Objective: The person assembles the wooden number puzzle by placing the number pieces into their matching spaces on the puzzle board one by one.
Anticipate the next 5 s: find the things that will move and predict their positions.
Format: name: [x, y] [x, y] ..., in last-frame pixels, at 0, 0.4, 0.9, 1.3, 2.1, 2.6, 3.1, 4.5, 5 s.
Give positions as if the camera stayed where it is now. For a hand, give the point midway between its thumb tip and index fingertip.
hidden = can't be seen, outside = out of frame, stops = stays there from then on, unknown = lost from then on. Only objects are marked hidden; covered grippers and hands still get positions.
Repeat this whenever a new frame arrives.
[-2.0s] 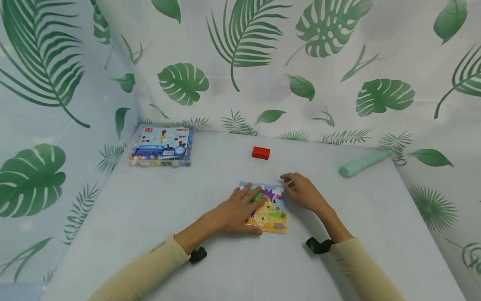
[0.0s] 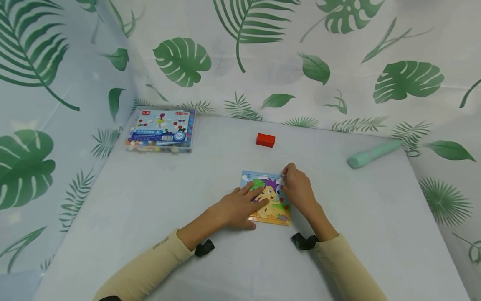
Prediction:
jigsaw piece with cloud and pink butterfly: [278, 185] [278, 185] [278, 185] [278, 185] [276, 183] [278, 184] [313, 186] [328, 193] [328, 193]
right hand: [292, 176] [290, 178] [289, 179] [288, 179] [289, 179] [290, 179] [324, 181] [290, 181] [278, 181]

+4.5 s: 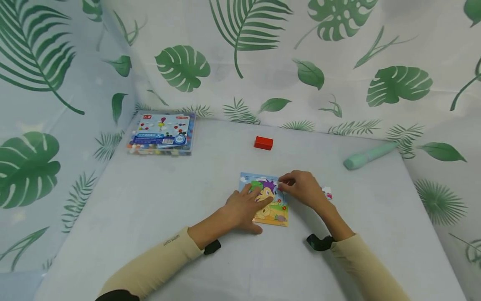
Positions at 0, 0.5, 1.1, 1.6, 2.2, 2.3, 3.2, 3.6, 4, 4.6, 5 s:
jigsaw piece with purple spikes and green leaves: [264, 184] [264, 184] [262, 184] [263, 183] [262, 183] [261, 183] [305, 188] stops
left hand: [276, 214] [276, 214] [274, 215] [275, 215] [276, 214] [276, 214] [275, 214] [273, 212] [270, 211] stops
right hand: [288, 183] [276, 183] [277, 183] [281, 185] [277, 179] [277, 180] [319, 183] [318, 184] [291, 177] [261, 179] [264, 180]

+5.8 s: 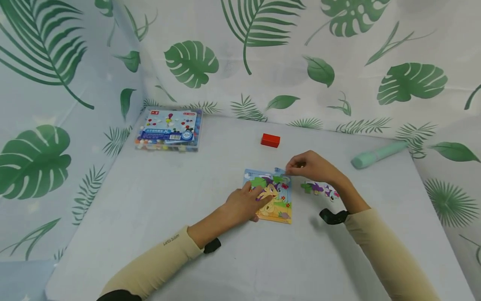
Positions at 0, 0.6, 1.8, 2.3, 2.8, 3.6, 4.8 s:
jigsaw piece with sky and green treetop: [280, 176] [295, 184] stops
jigsaw piece with hedgehog nose and flower: [280, 196] [280, 196] [280, 196] [280, 196] [270, 194] [272, 194] [331, 210]
left hand: [274, 209] [267, 206] stops
right hand: [294, 172] [308, 179] [293, 182] [286, 192] [286, 190] [287, 191] [347, 207]

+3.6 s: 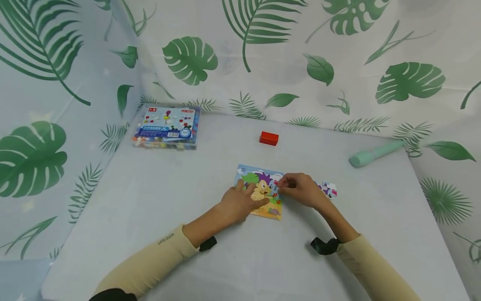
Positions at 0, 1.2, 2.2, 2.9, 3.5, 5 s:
jigsaw piece with hedgehog nose and flower: [272, 191] [330, 208] [332, 212] stops
jigsaw piece with hedgehog face: [259, 191] [259, 191] [259, 192] [259, 192] [299, 191] [310, 205]
right hand: [286, 189] [345, 205] [274, 187] [273, 185] [313, 184] [322, 200]

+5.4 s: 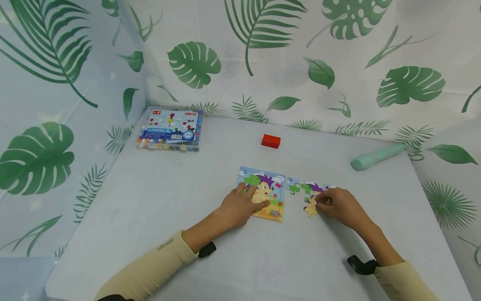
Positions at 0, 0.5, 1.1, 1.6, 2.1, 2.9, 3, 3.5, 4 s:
jigsaw piece with purple spikes and red flower: hidden hidden [249, 190] [250, 189] [250, 187] [297, 204] stops
right hand: [323, 204] [324, 203] [266, 187] [262, 185] [261, 183] [310, 197] stops

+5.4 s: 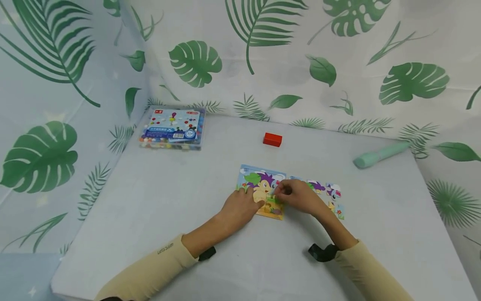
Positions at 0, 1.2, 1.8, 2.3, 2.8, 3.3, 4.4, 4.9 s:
jigsaw piece with grass and orange ground: [274, 205] [337, 231] stops
jigsaw piece with hedgehog belly: [262, 207] [262, 207] [262, 207] [262, 207] [257, 203] [261, 202] [312, 224] [312, 224]
left hand: [266, 202] [265, 204] [266, 204] [252, 207] stops
right hand: [284, 196] [344, 220] [335, 206] [272, 200] [272, 199] [278, 197] [327, 219] [326, 221]

